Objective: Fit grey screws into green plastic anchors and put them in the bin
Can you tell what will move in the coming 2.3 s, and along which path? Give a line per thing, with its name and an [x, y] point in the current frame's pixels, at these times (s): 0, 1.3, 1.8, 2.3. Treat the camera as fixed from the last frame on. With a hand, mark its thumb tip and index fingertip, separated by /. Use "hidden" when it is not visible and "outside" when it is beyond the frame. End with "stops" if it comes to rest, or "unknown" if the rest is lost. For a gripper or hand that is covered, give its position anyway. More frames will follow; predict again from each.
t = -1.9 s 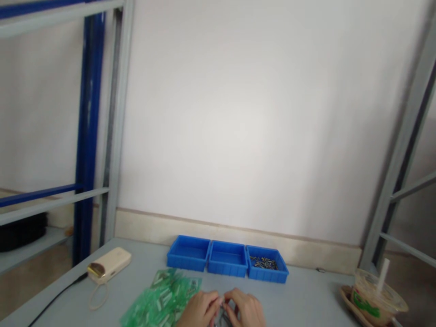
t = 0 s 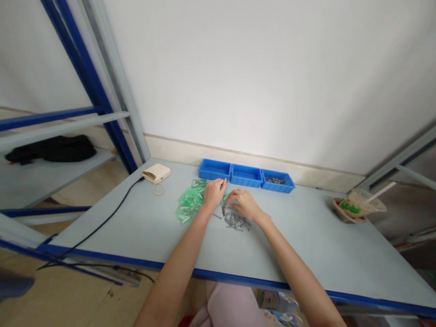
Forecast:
green plastic anchor: [224, 182] [222, 185] [240, 198] [242, 195]
left hand: [226, 181]/[224, 190] [224, 183]/[223, 189] [244, 198]/[241, 203] [244, 195]/[241, 204]
right hand: [231, 204]/[227, 205] [226, 205]/[225, 206] [245, 198]/[244, 196] [246, 199]/[245, 195]

